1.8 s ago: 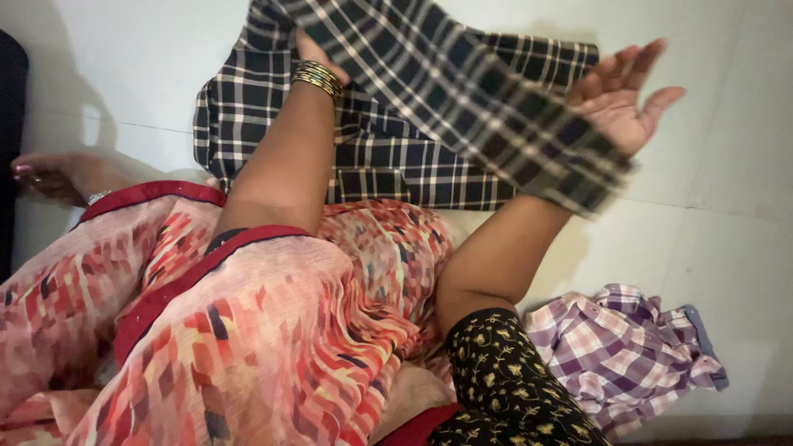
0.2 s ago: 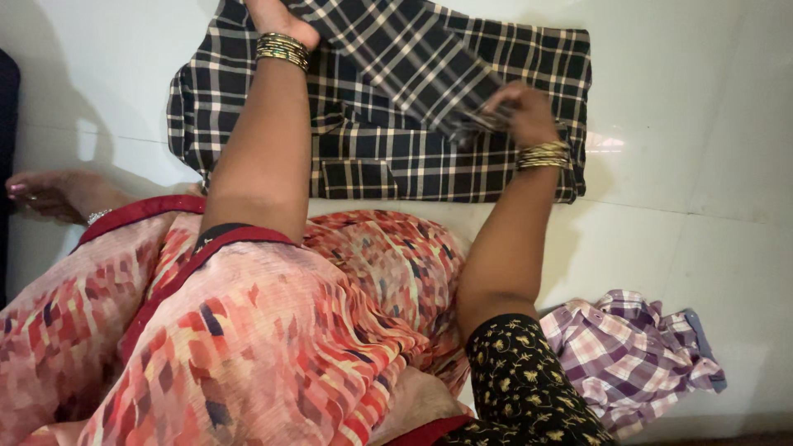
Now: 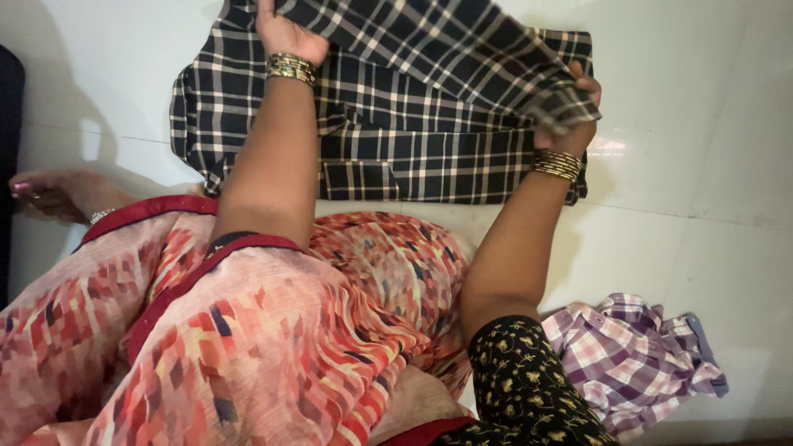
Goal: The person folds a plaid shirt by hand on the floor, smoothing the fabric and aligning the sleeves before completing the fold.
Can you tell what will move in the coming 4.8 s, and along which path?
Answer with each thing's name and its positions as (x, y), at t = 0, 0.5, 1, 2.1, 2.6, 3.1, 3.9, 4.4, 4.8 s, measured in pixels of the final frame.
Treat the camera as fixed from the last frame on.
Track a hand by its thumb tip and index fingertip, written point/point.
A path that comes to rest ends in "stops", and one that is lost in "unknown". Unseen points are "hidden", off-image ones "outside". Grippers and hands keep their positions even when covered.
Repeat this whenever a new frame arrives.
black and cream plaid shirt: (384, 102) (386, 99) (385, 101) (394, 94) (402, 102) (386, 92) (384, 92) (390, 97) (392, 94)
left hand: outside/(285, 3) (258, 5)/(289, 5) (246, 10)/outside (347, 67)/(318, 19) (288, 5)/outside (252, 25)/(256, 24) (378, 103)/(358, 56) (354, 90)/(336, 50) (267, 30)/(257, 6)
right hand: (581, 90)/(575, 88) (558, 103)/(594, 90) (592, 125)/(622, 120) (544, 112)/(554, 94) (559, 59)/(563, 18) (589, 88)/(585, 72) (452, 86)/(461, 56) (516, 110)/(541, 89) (517, 110)/(542, 91)

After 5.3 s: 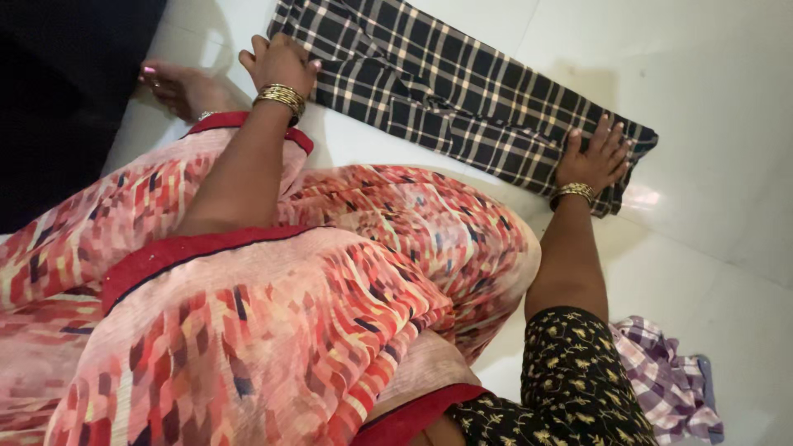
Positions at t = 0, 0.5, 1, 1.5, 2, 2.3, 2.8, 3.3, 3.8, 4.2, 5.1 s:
left hand: (326, 68)/(310, 59) (401, 102)/(389, 84) (395, 140)/(396, 135) (429, 108)/(427, 80) (427, 93)/(424, 82) (428, 93)/(424, 81) (426, 92)/(422, 80) (424, 90)/(420, 78) (425, 90)/(418, 76) (428, 72)/(411, 28) (376, 30)/outside
right hand: (574, 131)/(605, 117) (573, 130)/(606, 115) (572, 128)/(604, 114) (575, 136)/(608, 120) (632, 135)/(628, 119) (629, 164)/(633, 168) (603, 187)/(618, 184) (638, 189)/(654, 181) (624, 159)/(643, 157) (624, 150)/(626, 145) (619, 150)/(624, 149)

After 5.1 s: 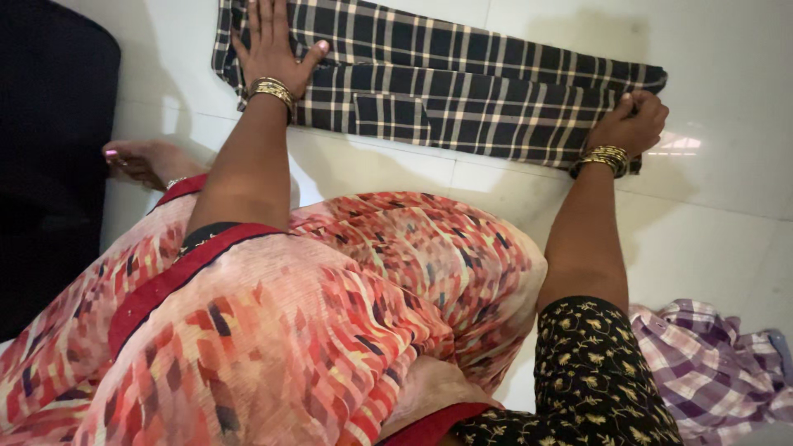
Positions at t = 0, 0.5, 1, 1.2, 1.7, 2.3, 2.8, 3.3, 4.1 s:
black and cream plaid shirt: (428, 84) (413, 81) (403, 85) (405, 87) (419, 93) (428, 68) (433, 66) (436, 57) (421, 49)
left hand: (328, 46)/outside (320, 55)/(274, 4) (320, 59)/(271, 13) (326, 73)/(285, 29) (314, 90)/(305, 89) (304, 70)/(294, 64) (492, 125)/(492, 85) (318, 74)/(290, 31) (246, 70)/(235, 73)
right hand: (628, 99)/(634, 97) (621, 91)/(645, 93) (619, 92)/(622, 90) (581, 110)/(607, 91) (615, 127)/(621, 128) (625, 92)/(637, 90) (617, 89)/(632, 92) stops

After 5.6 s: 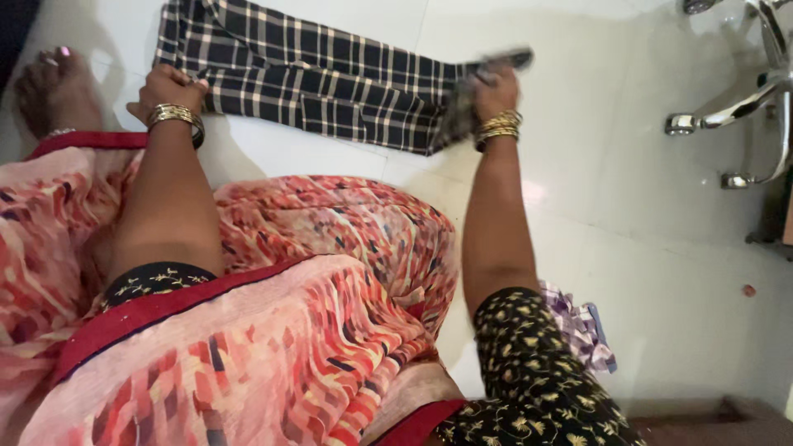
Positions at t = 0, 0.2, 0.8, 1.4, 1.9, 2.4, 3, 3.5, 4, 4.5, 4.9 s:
black and cream plaid shirt: (328, 81) (297, 72) (293, 82) (281, 78) (286, 80) (301, 66) (323, 56) (310, 38) (319, 58) (336, 67) (341, 73)
left hand: (206, 87)/(190, 88) (204, 86)/(188, 86) (302, 66)/(275, 36) (372, 69)/(355, 31) (367, 36)/(337, 25) (179, 43)/(154, 26) (234, 73)/(200, 22) (330, 81)/(309, 39) (332, 92)/(319, 49) (303, 89)/(293, 55) (293, 135)/(295, 124)
right hand: (475, 82)/(488, 78) (440, 59)/(447, 52) (378, 107)/(385, 88) (363, 111)/(370, 92) (357, 117)/(368, 90) (355, 124)/(363, 98) (370, 81)/(388, 48) (357, 81)/(394, 34) (381, 66)/(394, 49) (516, 150)/(542, 153) (451, 203)/(493, 186)

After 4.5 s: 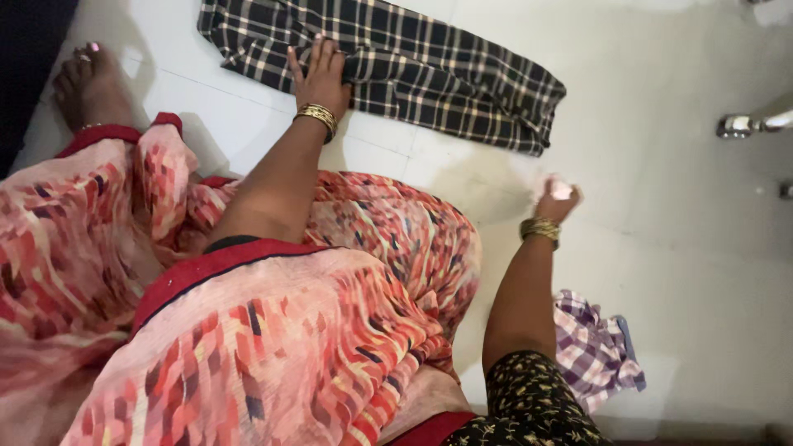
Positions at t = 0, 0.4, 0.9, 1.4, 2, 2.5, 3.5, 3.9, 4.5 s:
black and cream plaid shirt: (382, 68) (386, 75) (390, 83) (406, 83) (412, 89) (372, 102) (374, 135) (366, 123) (375, 144)
left hand: (348, 87)/(342, 53) (332, 130)/(335, 120) (331, 135)/(329, 115) (262, 165)/(223, 121) (335, 110)/(313, 81) (344, 147)/(337, 107) (363, 145)/(310, 117) (351, 147)/(315, 112) (365, 173)/(350, 159)
right hand: (552, 170)/(578, 177) (477, 215)/(523, 204) (470, 224)/(525, 207) (473, 221)/(528, 204) (471, 223)/(523, 207) (467, 234)/(510, 212) (565, 363)/(603, 352) (654, 289)/(674, 270) (488, 216)/(480, 204)

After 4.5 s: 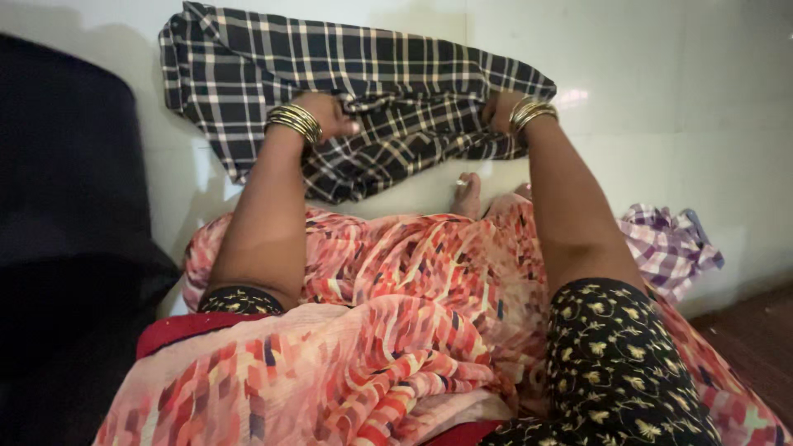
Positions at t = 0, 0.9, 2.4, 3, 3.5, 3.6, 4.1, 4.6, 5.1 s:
black and cream plaid shirt: (353, 97) (344, 109) (385, 84) (378, 96) (369, 98) (369, 96) (377, 91) (388, 90) (392, 83)
left hand: (356, 131)/(334, 123) (332, 39)/(321, 5) (379, 175)/(395, 128) (384, 175)/(403, 114) (393, 188)/(415, 119) (391, 192)/(414, 119) (382, 194)/(412, 118) (388, 154)/(394, 106) (388, 150)/(390, 108)
right hand: (497, 126)/(483, 117) (493, 85)/(508, 65) (493, 150)/(528, 132) (483, 166)/(538, 122) (538, 167)/(546, 170) (557, 166)/(563, 166) (547, 144)/(553, 139) (505, 35)/(533, 16) (457, 19)/(463, 9)

